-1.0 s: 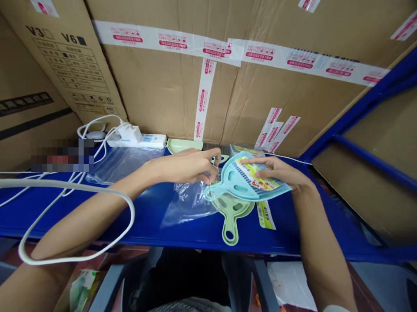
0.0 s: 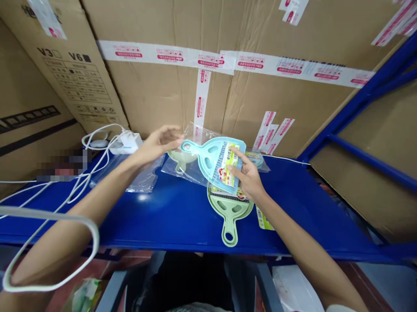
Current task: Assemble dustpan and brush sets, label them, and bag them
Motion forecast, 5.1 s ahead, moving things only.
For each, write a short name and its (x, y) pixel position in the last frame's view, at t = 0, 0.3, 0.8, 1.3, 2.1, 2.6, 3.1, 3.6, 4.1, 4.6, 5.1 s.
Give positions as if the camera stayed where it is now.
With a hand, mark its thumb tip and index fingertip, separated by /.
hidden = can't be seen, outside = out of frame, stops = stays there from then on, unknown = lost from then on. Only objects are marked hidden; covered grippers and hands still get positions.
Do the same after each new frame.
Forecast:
light blue dustpan and brush set: (218, 162) (208, 167) (205, 172) (203, 168) (205, 171) (263, 148) (245, 155) (234, 159) stops
clear plastic bag: (194, 158) (189, 166) (183, 173) (186, 172) (197, 173) (260, 150) (243, 155) (230, 160) (226, 164) stops
green dustpan and brush set with label: (230, 205) (230, 205) (230, 205) (230, 205) (230, 205) (230, 205) (230, 205) (230, 205) (230, 205) (224, 204) (214, 205)
left hand: (184, 142)/(183, 130) (190, 167)/(191, 159) (183, 155)/(186, 156) (181, 156)/(185, 156) (184, 156)/(184, 158) (180, 157)/(183, 158) (183, 161)/(185, 160) (180, 158)/(180, 157) (180, 156)/(180, 156) (185, 163)/(186, 163) (188, 166)/(189, 167)
right hand: (225, 167)/(229, 146) (218, 173)/(222, 150) (216, 174)/(221, 149) (231, 159)/(223, 154) (221, 167)/(221, 161) (267, 142)/(265, 137) (245, 146)/(242, 146) (237, 166)/(236, 152) (236, 168)/(231, 161) (240, 227)/(218, 176) (231, 229)/(214, 172)

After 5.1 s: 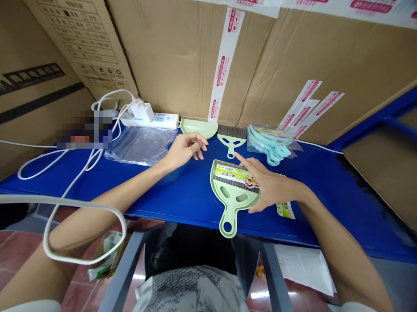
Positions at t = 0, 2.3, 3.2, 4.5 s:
green dustpan and brush set with label: (234, 188) (248, 142) (250, 172) (243, 148)
clear plastic bag: (140, 146) (148, 140) (203, 199) (219, 133)
left hand: (206, 144)/(207, 145) (146, 119)/(143, 122) (219, 175)/(224, 183) (206, 141)/(195, 124)
right hand: (248, 213)/(235, 152) (255, 148)/(256, 129) (254, 176)/(242, 156) (249, 154)/(255, 131)

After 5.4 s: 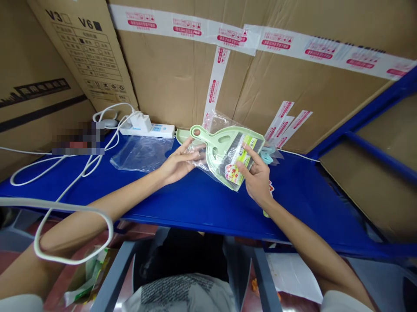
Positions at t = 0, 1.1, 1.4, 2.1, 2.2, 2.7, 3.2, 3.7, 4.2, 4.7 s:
green dustpan and brush set with label: (231, 154) (221, 159) (222, 158) (217, 158) (217, 161) (219, 159) (219, 160) (227, 158) (288, 130) (261, 145)
clear plastic bag: (215, 147) (206, 159) (213, 159) (219, 163) (222, 163) (223, 162) (223, 163) (229, 159) (290, 130) (259, 144)
left hand: (199, 154)/(200, 134) (194, 146)/(193, 149) (192, 148)/(193, 150) (189, 146)/(193, 146) (189, 146)/(193, 146) (192, 145)/(193, 146) (193, 145)/(193, 148) (201, 153)/(201, 151) (191, 142)/(192, 140) (192, 142)/(195, 146)
right hand: (236, 164)/(242, 143) (234, 162)/(234, 153) (247, 152)/(244, 148) (238, 159)/(237, 149) (236, 160)/(243, 146) (235, 162)/(245, 151) (234, 162)/(235, 150) (241, 160)/(259, 140) (294, 132)/(293, 122) (264, 134)/(259, 133)

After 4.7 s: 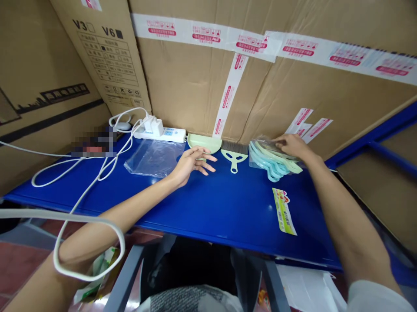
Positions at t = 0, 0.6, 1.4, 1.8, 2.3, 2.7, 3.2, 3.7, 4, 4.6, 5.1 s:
green dustpan and brush set with label: (277, 154) (271, 152) (280, 162) stops
clear plastic bag: (276, 153) (271, 152) (283, 162) stops
green dustpan: (205, 143) (205, 143) (204, 148) (211, 153) (217, 173) (225, 179) (228, 185) (230, 188) (233, 189) (237, 191) (232, 193)
green brush with grey bristles: (235, 154) (235, 154) (232, 163) (245, 163) (242, 175) (237, 175) (236, 179) (240, 177) (243, 180) (239, 180) (256, 171)
left hand: (206, 150)/(208, 154) (208, 152)/(210, 157) (205, 166)/(199, 168) (207, 169)/(199, 172) (196, 172)/(204, 161) (200, 176)/(207, 167) (203, 181)/(210, 171) (204, 181)/(212, 174) (205, 181)/(214, 176) (211, 183)/(218, 180) (217, 181)/(220, 171)
right hand: (279, 142)/(273, 141) (269, 156)/(265, 154) (238, 185)/(230, 185) (281, 161)/(274, 157) (263, 166)/(263, 165) (257, 169)/(253, 160) (233, 191)/(242, 155) (234, 184)/(251, 153) (249, 176)/(261, 149) (249, 169)/(249, 169) (271, 159)/(264, 154)

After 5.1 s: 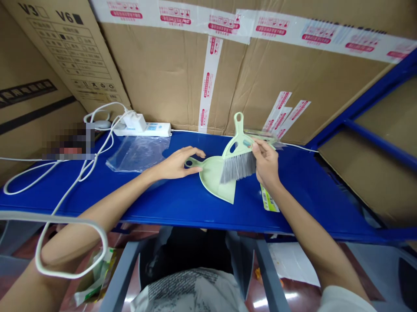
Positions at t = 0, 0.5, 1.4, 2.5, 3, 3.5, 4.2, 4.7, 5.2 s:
green dustpan: (218, 178) (218, 179) (218, 188) (213, 171) (211, 173) (215, 182) (216, 179) (218, 182) (205, 164)
green brush with grey bristles: (238, 154) (220, 177) (217, 182) (214, 163) (213, 166) (217, 177) (217, 175) (219, 178) (204, 160)
left hand: (203, 168)/(205, 158) (202, 175)/(206, 150) (207, 163)/(204, 155) (209, 162)/(209, 153) (209, 164)/(209, 154) (214, 172)/(215, 165) (214, 174)/(213, 166) (214, 170)/(216, 163) (199, 158)/(193, 147)
right hand: (253, 141)/(247, 137) (221, 175)/(220, 161) (218, 170)/(215, 157) (225, 161)/(225, 162) (223, 165)/(227, 166) (223, 163)/(232, 171) (223, 163)/(229, 169) (223, 162)/(232, 171) (264, 182)/(259, 169)

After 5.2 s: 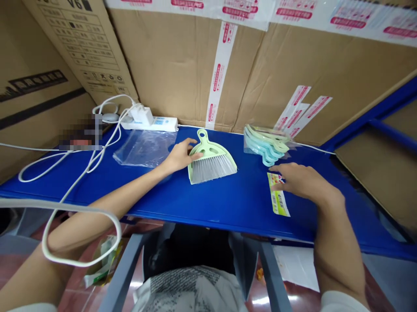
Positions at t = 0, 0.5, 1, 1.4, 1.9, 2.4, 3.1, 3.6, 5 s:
green dustpan: (211, 161) (212, 172) (215, 158) (215, 161) (217, 169) stops
green brush with grey bristles: (210, 158) (212, 169) (215, 157) (215, 161) (219, 172) stops
yellow-green label card: (278, 196) (274, 196) (281, 209) (246, 150) (226, 160) (224, 160) (218, 159) (213, 146) (215, 160)
left hand: (205, 155)/(199, 144) (198, 157)/(212, 152) (207, 162)/(215, 162) (209, 170)/(214, 167) (206, 146)/(209, 141) (208, 160)/(212, 154) (201, 153)/(206, 155) (199, 140)/(201, 145) (200, 157)/(206, 156)
right hand: (272, 184)/(268, 170) (269, 192)/(263, 184) (266, 191)/(265, 186) (257, 155)/(260, 149) (235, 163)/(234, 155) (232, 163)/(230, 157) (229, 165)/(223, 163) (229, 167)/(222, 154) (228, 169)/(222, 166)

